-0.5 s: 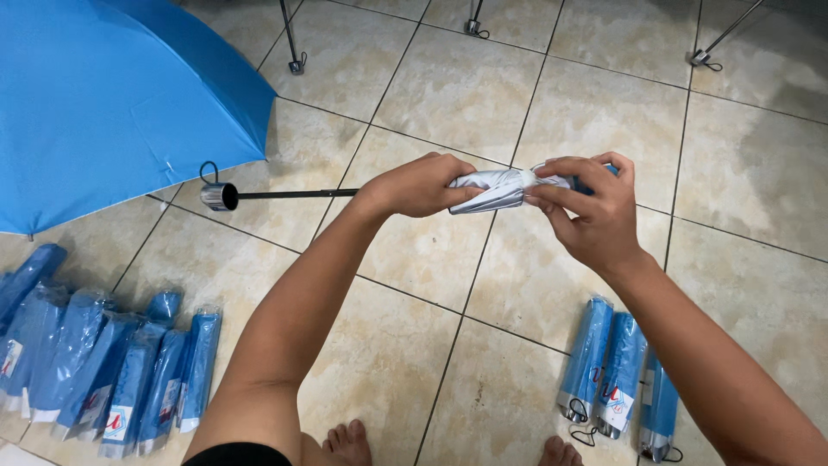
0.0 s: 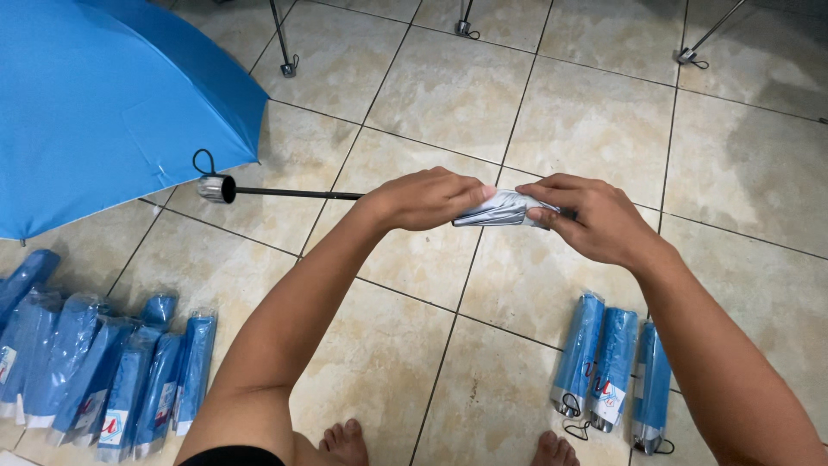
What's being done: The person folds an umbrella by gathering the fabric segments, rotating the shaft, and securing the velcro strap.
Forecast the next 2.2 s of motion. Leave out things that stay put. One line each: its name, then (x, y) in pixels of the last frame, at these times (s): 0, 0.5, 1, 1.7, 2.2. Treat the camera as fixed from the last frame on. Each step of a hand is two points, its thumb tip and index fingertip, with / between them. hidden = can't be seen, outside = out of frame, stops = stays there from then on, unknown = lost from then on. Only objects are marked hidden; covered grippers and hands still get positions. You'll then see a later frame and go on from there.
folded silver and blue umbrella: (481, 205) (478, 208) (456, 188) (465, 194) (493, 165)
left hand: (489, 213)/(476, 221) (480, 236)/(483, 209) (466, 217)/(463, 185) (467, 211)/(466, 189) (485, 193)/(484, 167)
right hand: (528, 218)/(517, 198) (547, 219)/(539, 189) (538, 183)/(541, 184) (535, 175)/(535, 180) (571, 135)/(595, 87)

